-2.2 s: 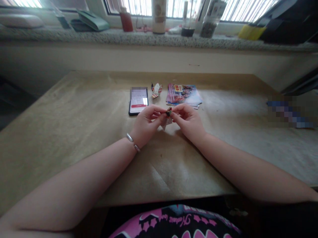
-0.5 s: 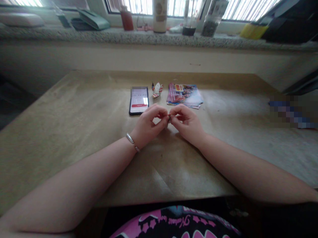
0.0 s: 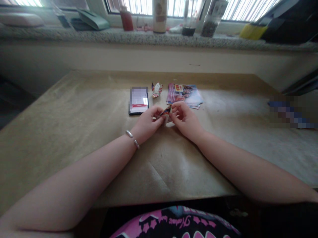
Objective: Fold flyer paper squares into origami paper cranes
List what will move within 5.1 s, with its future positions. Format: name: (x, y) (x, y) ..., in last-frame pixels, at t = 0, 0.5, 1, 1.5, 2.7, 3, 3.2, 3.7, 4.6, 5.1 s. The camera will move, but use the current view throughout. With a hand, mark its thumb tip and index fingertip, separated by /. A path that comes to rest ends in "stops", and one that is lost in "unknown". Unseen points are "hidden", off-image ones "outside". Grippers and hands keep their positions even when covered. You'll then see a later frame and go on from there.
left hand: (166, 118)/(165, 117) (168, 119)/(167, 117) (167, 118)/(163, 114) (165, 116)/(163, 110) (166, 116)/(167, 109) (170, 117)/(169, 109) (168, 119)/(167, 110) (170, 117)/(170, 111) (165, 116)/(168, 111) (164, 121)/(164, 105)
right hand: (169, 115)/(170, 110) (167, 115)/(170, 113) (167, 117)/(167, 113) (166, 117)/(167, 114) (166, 119)/(169, 113) (167, 117)/(172, 112) (166, 116)/(174, 110) (168, 115)/(170, 113) (165, 120)/(166, 113) (168, 120)/(170, 111)

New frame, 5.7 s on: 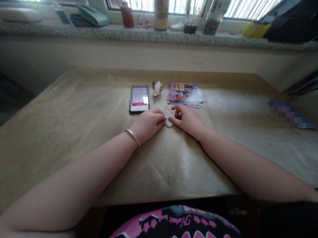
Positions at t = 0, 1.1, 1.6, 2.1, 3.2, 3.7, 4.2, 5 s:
right hand: (169, 119)/(171, 111) (173, 118)/(170, 114) (171, 119)/(167, 119) (171, 118)/(167, 114) (172, 115)/(168, 108) (172, 117)/(170, 112) (172, 120)/(172, 119) (173, 124)/(169, 122)

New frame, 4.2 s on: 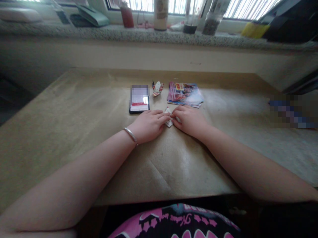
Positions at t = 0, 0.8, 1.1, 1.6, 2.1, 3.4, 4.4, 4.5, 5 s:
left hand: (164, 124)/(170, 119) (161, 125)/(167, 123) (160, 124)/(167, 123) (159, 124)/(167, 123) (157, 123)/(163, 124) (162, 122)/(162, 123) (157, 120)/(158, 122) (157, 120)/(158, 121) (158, 120)/(160, 119)
right hand: (172, 119)/(172, 119) (173, 124)/(169, 122) (172, 119)/(170, 117) (170, 118)/(169, 114) (178, 122)/(176, 124) (173, 125)/(171, 125) (174, 123)/(175, 122) (173, 123)/(172, 119) (173, 123)/(168, 118)

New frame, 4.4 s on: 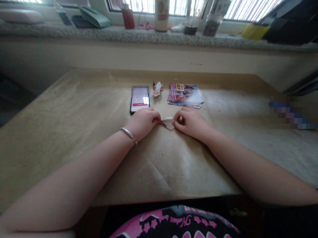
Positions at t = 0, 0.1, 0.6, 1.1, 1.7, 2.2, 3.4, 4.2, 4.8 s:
left hand: (158, 121)/(159, 122) (158, 120)/(159, 122) (159, 120)/(161, 120) (163, 122)/(161, 122) (157, 120)/(154, 122) (161, 121)/(158, 123) (158, 121)/(154, 124) (164, 121)/(164, 122) (163, 120)/(163, 120)
right hand: (175, 123)/(175, 122) (173, 123)/(172, 120) (174, 124)/(169, 118) (169, 123)/(170, 124) (178, 126)/(178, 127) (170, 122)/(172, 124) (179, 124)/(180, 126) (175, 119)/(178, 122) (173, 120)/(174, 120)

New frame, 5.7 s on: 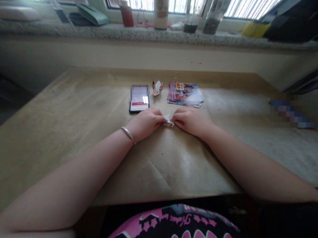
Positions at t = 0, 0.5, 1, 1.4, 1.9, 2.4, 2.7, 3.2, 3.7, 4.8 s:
left hand: (162, 122)/(167, 124) (159, 124)/(164, 127) (157, 125)/(162, 128) (158, 125)/(163, 128) (157, 126)/(159, 129) (150, 126)/(153, 130) (150, 125)/(153, 128) (159, 125)/(157, 123) (159, 120)/(159, 123) (168, 124)/(166, 120)
right hand: (175, 121)/(172, 124) (175, 122)/(173, 126) (176, 123)/(173, 126) (175, 126)/(168, 128) (177, 127)/(173, 131) (182, 127)/(178, 130) (175, 127)/(173, 127) (178, 120)/(175, 119) (178, 121)/(174, 119) (174, 118)/(170, 118)

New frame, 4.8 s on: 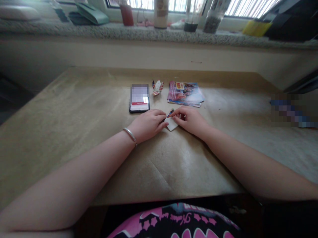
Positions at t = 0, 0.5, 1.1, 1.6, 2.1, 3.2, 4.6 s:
left hand: (168, 123)/(166, 119) (167, 125)/(167, 117) (165, 125)/(165, 123) (164, 125)/(165, 125) (164, 126)/(165, 125) (162, 123)/(163, 123) (160, 121)/(161, 120)
right hand: (174, 118)/(170, 118) (172, 119)/(168, 117) (169, 128)/(169, 114) (169, 130)/(169, 114) (169, 131)/(170, 109) (175, 123)/(168, 119) (175, 122)/(175, 118)

